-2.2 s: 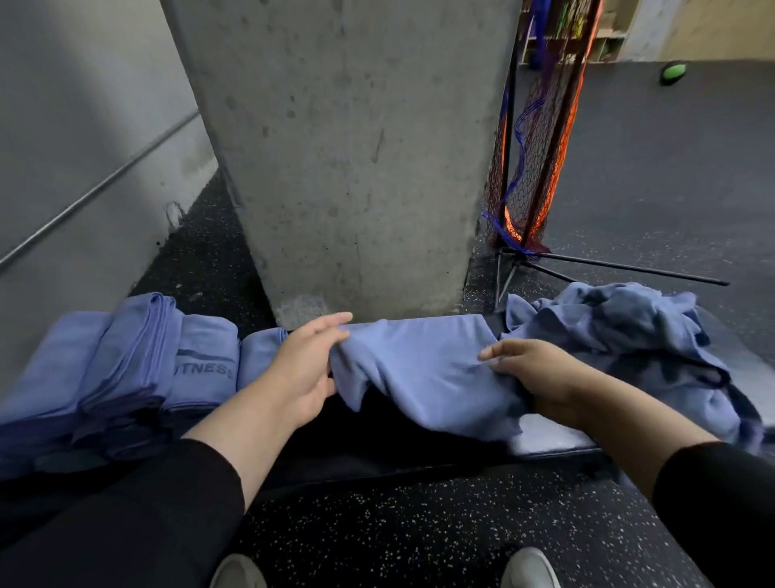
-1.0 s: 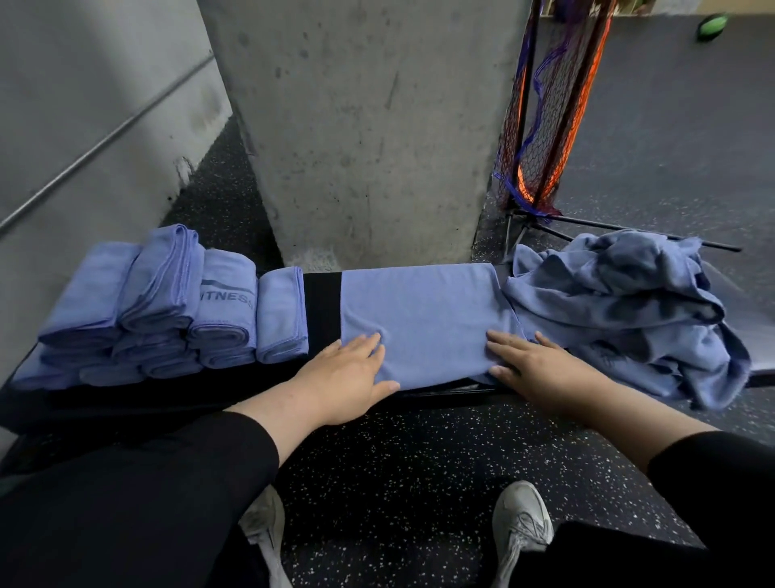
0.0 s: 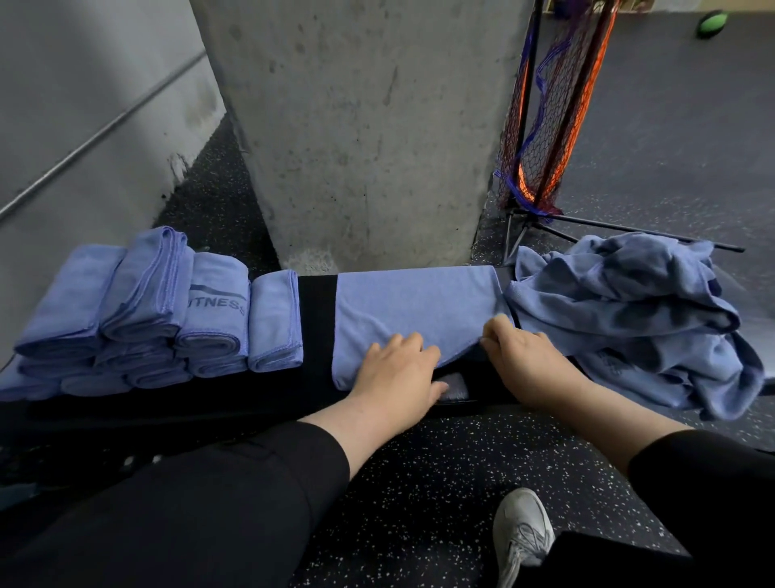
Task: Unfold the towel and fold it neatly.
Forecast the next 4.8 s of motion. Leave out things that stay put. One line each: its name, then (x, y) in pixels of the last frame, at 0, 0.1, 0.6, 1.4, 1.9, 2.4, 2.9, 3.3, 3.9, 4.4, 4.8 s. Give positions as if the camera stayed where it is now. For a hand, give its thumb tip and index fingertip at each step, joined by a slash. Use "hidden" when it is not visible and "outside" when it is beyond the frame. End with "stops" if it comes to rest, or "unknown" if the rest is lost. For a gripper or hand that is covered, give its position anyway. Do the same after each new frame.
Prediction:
blue microfiber gym towel: (420, 315) (420, 312) (422, 311) (410, 346) (406, 330) (418, 363) (418, 346) (424, 355) (413, 359) (406, 358) (412, 363)
left hand: (444, 377)/(426, 367) (406, 361)/(413, 361) (361, 331)/(362, 341) (326, 317)/(325, 327) (339, 292)/(348, 299) (351, 332)/(355, 338) (322, 261)/(323, 277) (363, 286)/(367, 293) (346, 314)/(351, 330) (346, 279)/(346, 292) (338, 273)/(341, 277)
right hand: (484, 338)/(493, 344) (483, 334)/(493, 339) (497, 353)/(494, 353) (482, 303)/(499, 321) (457, 280)/(464, 293) (481, 325)/(499, 341) (489, 275)/(496, 291) (457, 284)/(459, 298) (469, 315)/(477, 331) (464, 273)/(469, 283) (479, 267)/(474, 271)

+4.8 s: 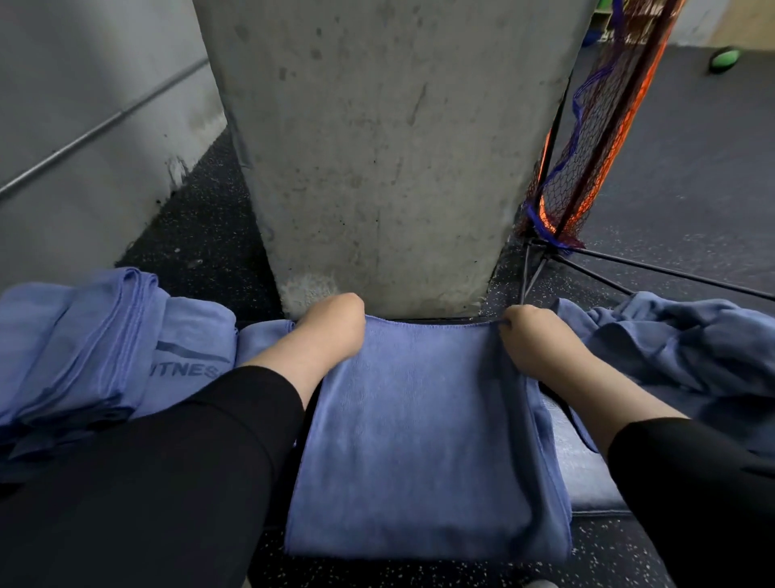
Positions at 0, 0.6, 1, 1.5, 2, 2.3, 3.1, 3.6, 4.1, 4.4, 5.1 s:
blue microfiber gym towel: (430, 439) (428, 441) (435, 409) (468, 350) (496, 398) (448, 465) (447, 411) (447, 411) (435, 395) (434, 382) (438, 432)
left hand: (345, 322)/(349, 325) (360, 336)/(363, 333) (374, 282)/(344, 293) (313, 237)/(289, 232) (252, 196)/(246, 231) (309, 293)/(292, 324) (431, 396)/(429, 357) (426, 414)/(427, 376) (411, 456)/(404, 452) (359, 383)/(367, 385) (336, 388)/(333, 400)
right hand: (516, 326)/(508, 328) (493, 350)/(497, 335) (540, 305)/(548, 310) (675, 193)/(656, 192) (762, 167)/(731, 172) (609, 294)/(604, 309) (465, 371)/(464, 340) (464, 442)/(461, 427) (485, 431)/(495, 432) (534, 448)/(533, 441) (556, 385)/(580, 390)

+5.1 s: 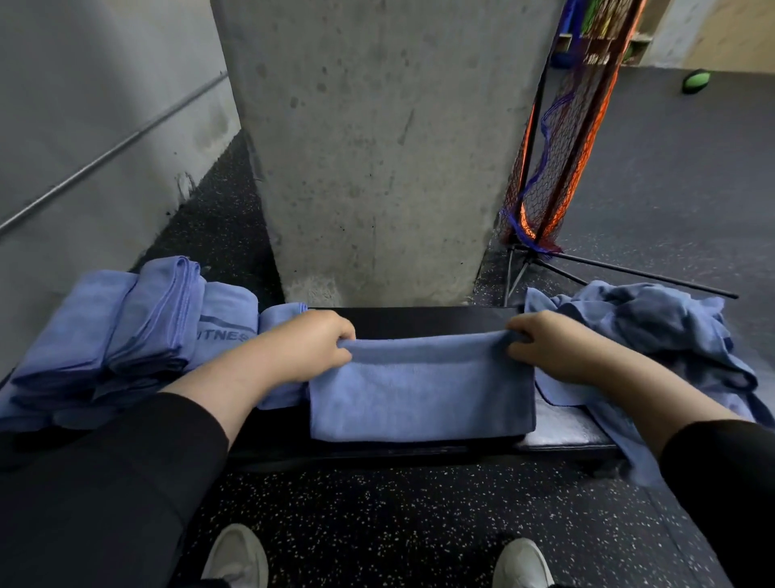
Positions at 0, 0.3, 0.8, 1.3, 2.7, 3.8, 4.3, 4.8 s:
blue microfiber gym towel: (424, 388) (425, 386) (425, 386) (418, 380) (406, 364) (415, 388) (413, 378) (418, 373)
left hand: (342, 349)/(340, 358) (389, 332)/(388, 318) (418, 367)/(419, 337) (384, 354)/(387, 349) (386, 413)/(379, 394) (394, 408)/(366, 409) (377, 346)/(368, 354) (412, 373)/(411, 350)
right hand: (515, 346)/(531, 346) (482, 321)/(491, 322) (429, 391)/(440, 352) (425, 365)/(445, 355) (423, 382)/(418, 373) (448, 400)/(450, 408) (446, 346)/(455, 363) (430, 341)/(441, 331)

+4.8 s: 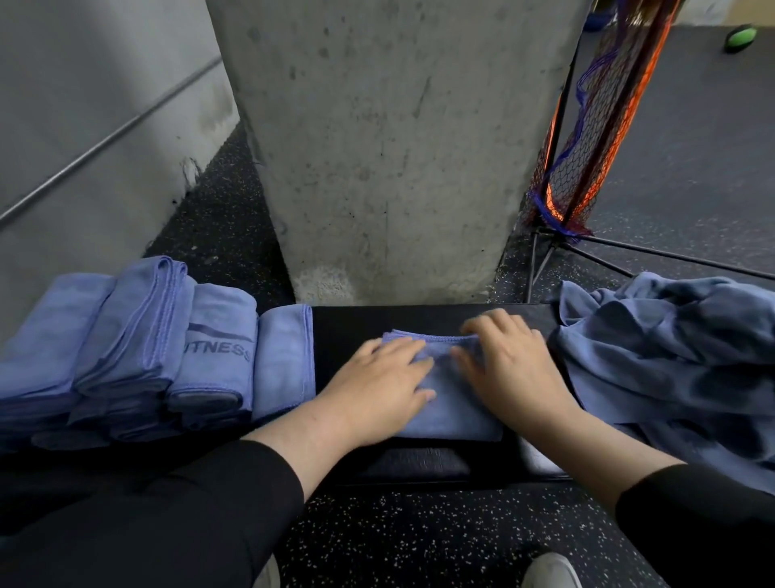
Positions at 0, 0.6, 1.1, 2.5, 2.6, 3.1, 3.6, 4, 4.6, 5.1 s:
blue microfiber gym towel: (441, 388) (441, 388) (432, 396) (416, 362) (400, 345) (314, 342) (249, 325) (250, 338) (262, 336) (265, 336)
left hand: (433, 386)/(431, 357) (433, 394)/(426, 360) (399, 409)/(385, 414) (421, 379)/(397, 358) (407, 363)/(394, 344) (320, 385)/(318, 367) (236, 352)/(233, 369) (250, 383)/(252, 377) (259, 359)/(261, 350) (268, 362)/(268, 325)
right hand: (454, 349)/(466, 336) (461, 438)/(459, 393) (461, 450)/(464, 406) (443, 296)/(437, 303) (439, 285)/(424, 294) (348, 294)/(339, 305) (291, 291)/(296, 310) (284, 318)/(298, 310) (278, 299)/(310, 263) (271, 317)/(288, 333)

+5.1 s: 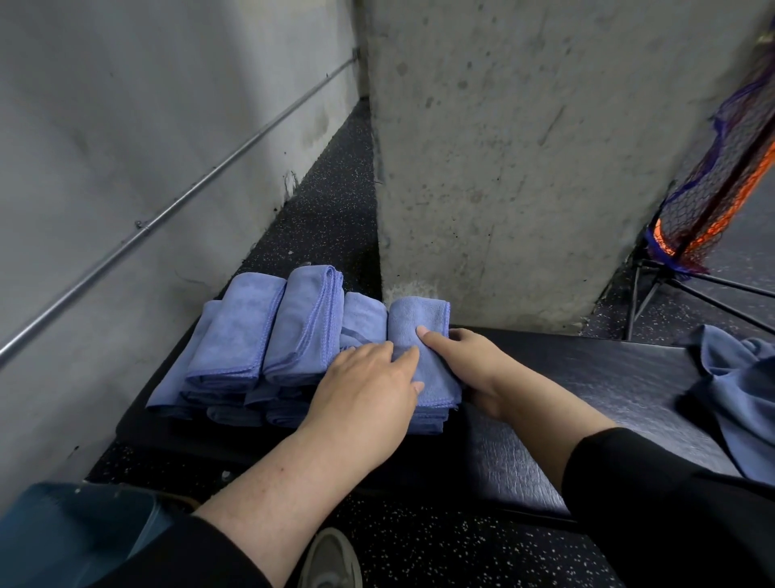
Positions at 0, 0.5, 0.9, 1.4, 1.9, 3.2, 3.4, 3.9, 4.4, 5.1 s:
blue microfiber gym towel: (424, 349) (422, 355) (454, 369) stops
blue microfiber gym towel: hidden hidden hidden hidden hidden (662, 376) (607, 364) (543, 372) (572, 365) (631, 347)
left hand: (419, 373)/(414, 337) (417, 374)/(408, 334) (425, 382)/(410, 340) (441, 339)/(435, 326) (661, 350)/(642, 346) (588, 272)/(595, 299) (537, 261)/(548, 274) (506, 273)/(517, 278) (547, 299)/(528, 309) (540, 228)/(523, 212)
right hand: (413, 330)/(418, 345) (418, 338)/(426, 349) (418, 341)/(420, 304) (456, 308)/(452, 279) outside (682, 324)/(670, 309) (624, 315)/(609, 289) (548, 310)/(534, 310) (598, 281)/(588, 301) (732, 250)/(706, 268)

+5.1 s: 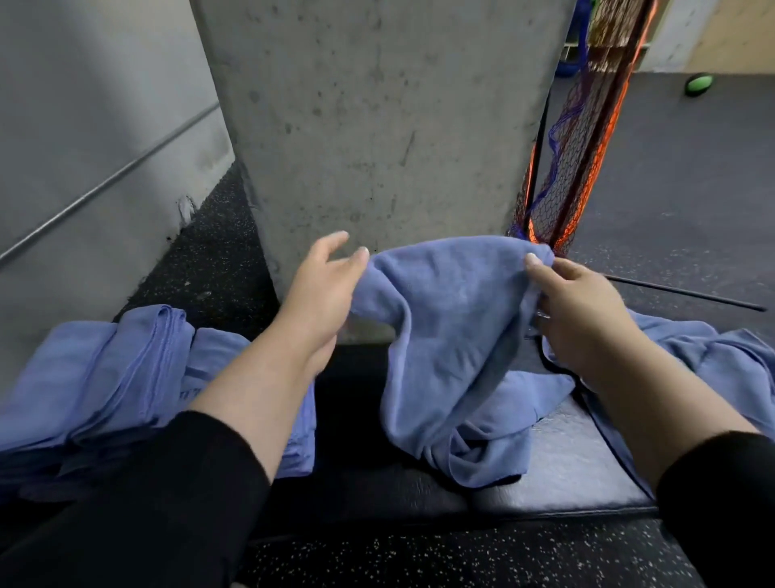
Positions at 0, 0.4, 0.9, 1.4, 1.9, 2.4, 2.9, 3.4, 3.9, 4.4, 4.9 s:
blue microfiber gym towel: (454, 352) (455, 405) (460, 397) (465, 351) (464, 392) (466, 393) (466, 393) (462, 428) (448, 438) (446, 426) (459, 434)
left hand: (364, 251)/(354, 235) (399, 386)/(374, 385) (393, 364)/(389, 369) (380, 294)/(398, 311) (398, 337)/(409, 349) (380, 318)/(402, 338) (361, 343)/(364, 323) (371, 418)/(377, 398) (412, 504)/(409, 441) (390, 535)/(399, 479) (373, 499)/(354, 521)
right hand: (521, 257)/(512, 273) (464, 377)/(489, 385) (483, 330)/(486, 347) (509, 286)/(492, 311) (495, 340)/(480, 348) (518, 340)/(513, 349) (542, 361)/(536, 342) (548, 445)/(560, 433) (546, 526)/(536, 483) (565, 484)/(557, 477) (585, 474)/(617, 495)

